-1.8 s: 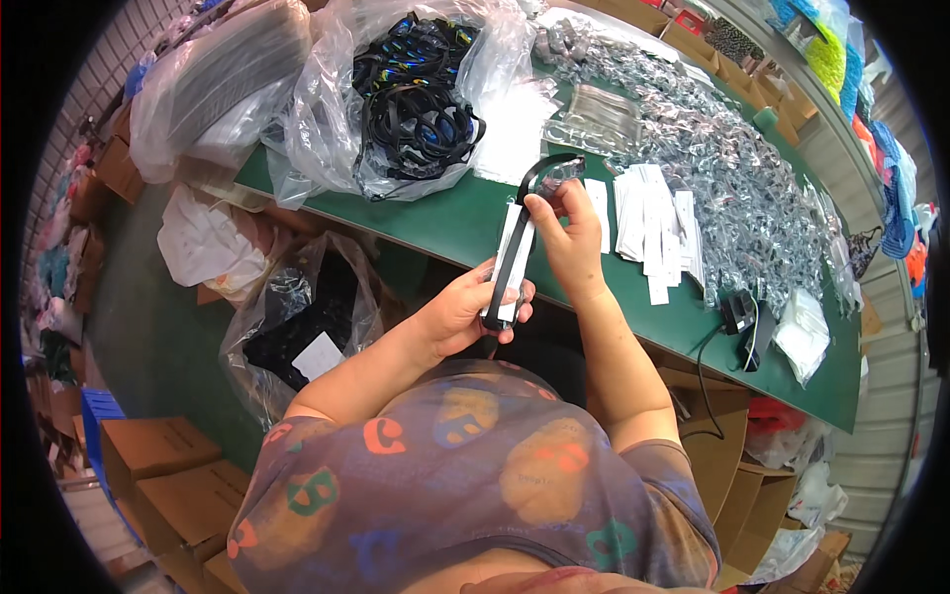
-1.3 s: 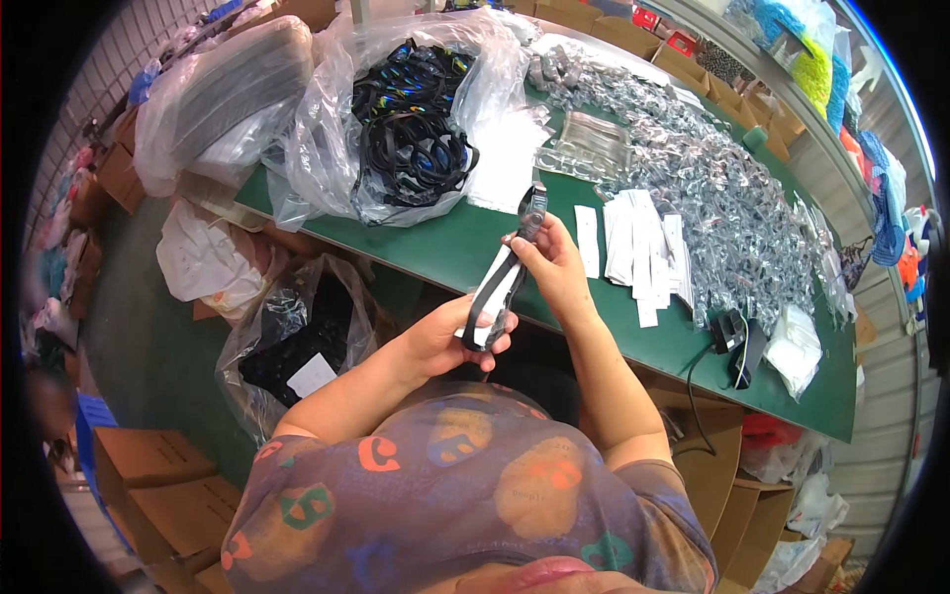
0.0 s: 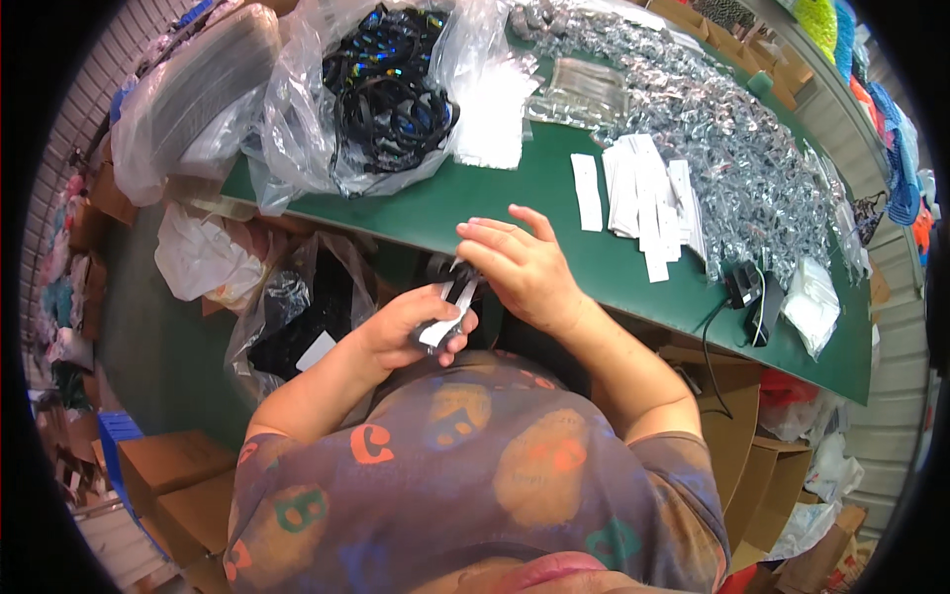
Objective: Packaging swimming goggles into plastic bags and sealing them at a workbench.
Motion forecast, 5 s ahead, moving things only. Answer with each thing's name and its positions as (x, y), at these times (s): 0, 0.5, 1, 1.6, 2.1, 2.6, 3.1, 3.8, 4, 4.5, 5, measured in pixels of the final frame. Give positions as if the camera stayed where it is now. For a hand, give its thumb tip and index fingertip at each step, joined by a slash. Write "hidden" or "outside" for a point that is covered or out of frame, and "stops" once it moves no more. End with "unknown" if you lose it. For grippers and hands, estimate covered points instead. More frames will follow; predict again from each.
swimming goggles with white paper insert: (450, 306) (453, 306) (456, 287) (477, 249) (615, 218) (604, 213) (600, 215) (518, 270) (510, 274) (501, 278) (489, 293)
small clear plastic bag: hidden hidden hidden hidden hidden (497, 129) (488, 200) (473, 306) (469, 311) (466, 315) (455, 306)
left hand: (455, 306)/(470, 299) (452, 296)/(478, 293) (422, 255)/(476, 296) (476, 260)/(496, 230) (507, 136)/(485, 101) (494, 170)/(494, 158) (483, 281)/(491, 225) (452, 302)/(456, 295) (454, 310)/(453, 303) (441, 299)/(441, 296) (439, 299)/(442, 291)
right hand: (488, 266)/(469, 250) (497, 289)/(469, 263) (485, 320)/(483, 291) (477, 297)/(470, 265) (625, 208)/(602, 211) (612, 208)/(590, 214) (607, 211)/(585, 216) (524, 269)/(507, 276) (499, 292)/(497, 293) (483, 310)/(486, 279) (476, 331)/(489, 291)

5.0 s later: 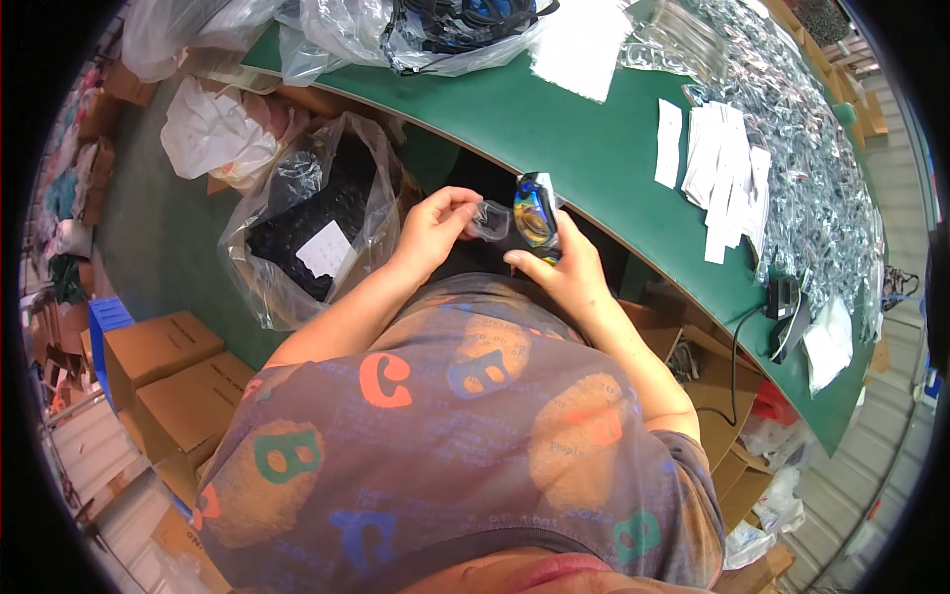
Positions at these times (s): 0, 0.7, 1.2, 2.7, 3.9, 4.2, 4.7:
swimming goggles with white paper insert: (536, 217) (517, 231) (509, 228) (498, 234) (499, 202) (475, 189) (482, 200)
small clear plastic bag: (490, 221) (487, 191) (487, 194) (493, 223) (497, 196) (471, 185) (484, 203)
left hand: (474, 209)/(479, 201) (490, 237)/(486, 229) (489, 248)/(484, 246) (493, 196)/(510, 214) (482, 225)/(483, 218) (491, 226)/(481, 212) (478, 234)/(463, 233)
right hand: (512, 256)/(535, 214) (511, 234)/(505, 238) (504, 238)/(493, 229) (503, 264)/(502, 208) (495, 222)/(509, 202) (496, 186)/(499, 202) (502, 234)/(507, 228)

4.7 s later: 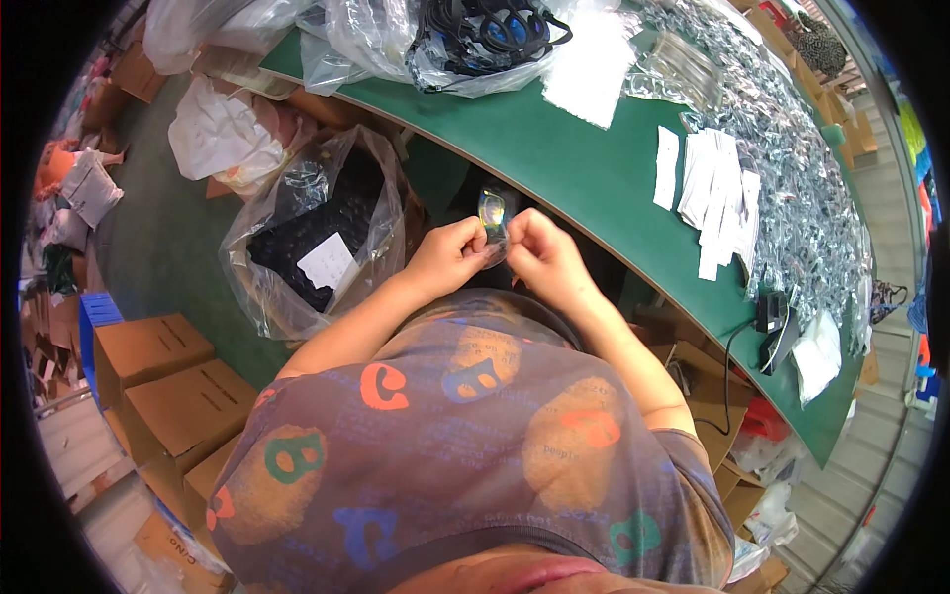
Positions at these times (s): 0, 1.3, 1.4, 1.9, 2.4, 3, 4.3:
swimming goggles with white paper insert: (493, 217) (522, 274) (525, 277) (543, 281) (532, 281) (474, 266) (464, 264)
small clear plastic bag: (494, 220) (524, 272) (527, 273) (544, 277) (533, 279) (475, 261) (469, 256)
left hand: (486, 249)/(472, 247) (522, 282)/(521, 275) (524, 277)/(522, 272) (536, 266)/(533, 262) (510, 283)/(504, 272) (453, 249)/(453, 242) (477, 230)/(478, 226)
right hand: (511, 249)/(517, 244) (540, 239)/(511, 251) (542, 243)/(512, 254) (558, 260)/(552, 254) (555, 271)/(554, 272) (510, 239)/(498, 241) (519, 241)/(510, 240)

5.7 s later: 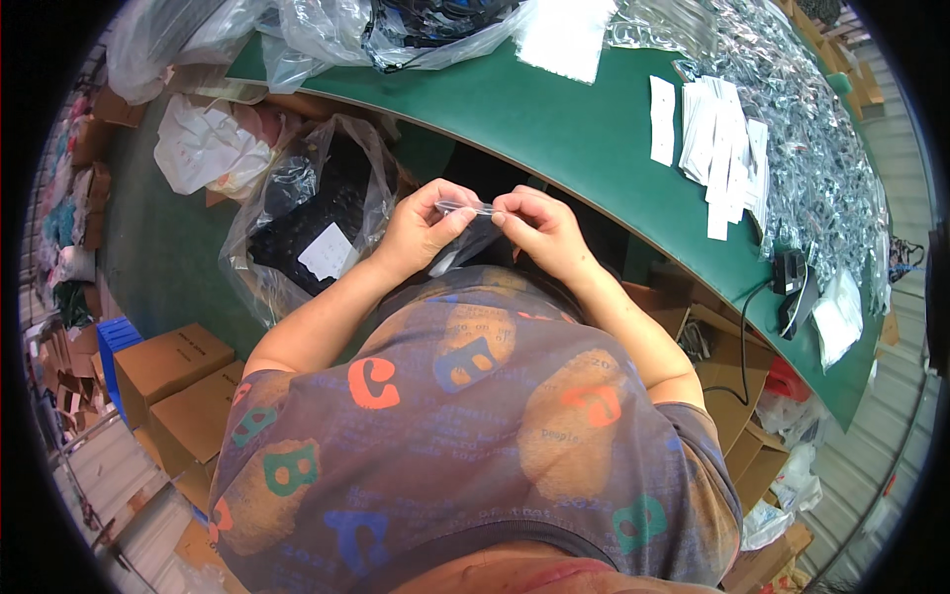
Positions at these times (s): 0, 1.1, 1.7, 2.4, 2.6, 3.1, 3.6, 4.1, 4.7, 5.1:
left hand: (469, 213)/(468, 207) (475, 222)/(470, 200) (451, 241)/(448, 233) (453, 271)/(474, 210) (474, 246)/(478, 218) (463, 222)/(470, 216) stops

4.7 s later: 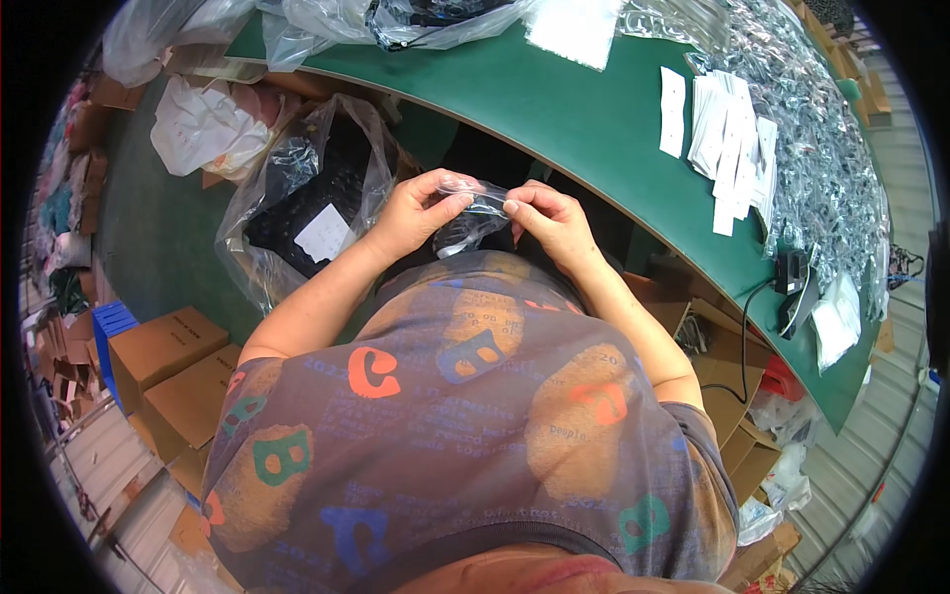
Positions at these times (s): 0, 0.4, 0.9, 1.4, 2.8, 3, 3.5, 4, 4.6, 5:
small clear plastic bag: (471, 218) (470, 220) (469, 220) (469, 222) (464, 231) (460, 229) (453, 229) (454, 227) (459, 234) (469, 222)
left hand: (467, 201)/(470, 197) (464, 203)/(470, 193) (464, 204)/(471, 193) (467, 207)/(471, 197) (471, 217)/(475, 206) (455, 212)/(463, 196) (425, 214)/(433, 212) (427, 203)/(424, 205) (465, 224)/(457, 218) (474, 206)/(471, 202)
right hand: (508, 205)/(504, 210) (507, 209)/(501, 211) (505, 211)/(502, 209) (502, 209)/(499, 213) (488, 223)/(490, 207) (479, 220)/(472, 212) (470, 226)/(463, 221) (471, 224)/(466, 213) (481, 225)/(476, 210) (488, 200)/(484, 190)

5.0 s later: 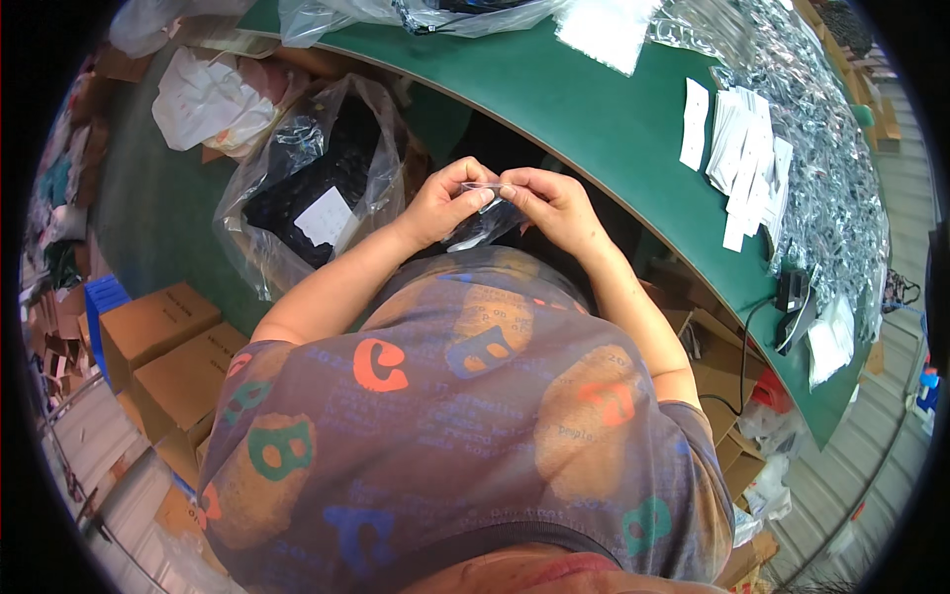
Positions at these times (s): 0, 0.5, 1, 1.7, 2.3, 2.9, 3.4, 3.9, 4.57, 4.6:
swimming goggles with white paper insert: (481, 223) (488, 217) (487, 214) (486, 211) (487, 212) (486, 215) (489, 217) (465, 174) (479, 160) (480, 159)
small clear plastic bag: (481, 217) (489, 211) (490, 209) (489, 206) (489, 206) (488, 209) (491, 211) (462, 164) (473, 150) (472, 149)
left hand: (488, 201)/(485, 197) (486, 189)/(491, 189) (483, 179)/(492, 183) (469, 173)/(484, 187) (471, 175)/(485, 187) (472, 180)/(486, 188) (487, 192)/(488, 191) (437, 97)/(464, 111) (434, 80)/(473, 104) (435, 80)/(474, 104)
right hand: (503, 196)/(499, 185) (531, 207)/(533, 204) (533, 201)/(529, 197) (527, 205)/(522, 197) (527, 205)/(523, 203) (524, 206)/(521, 205) (524, 208)/(523, 206) (512, 204)/(511, 163) (465, 228)/(471, 199) (466, 227)/(475, 197)

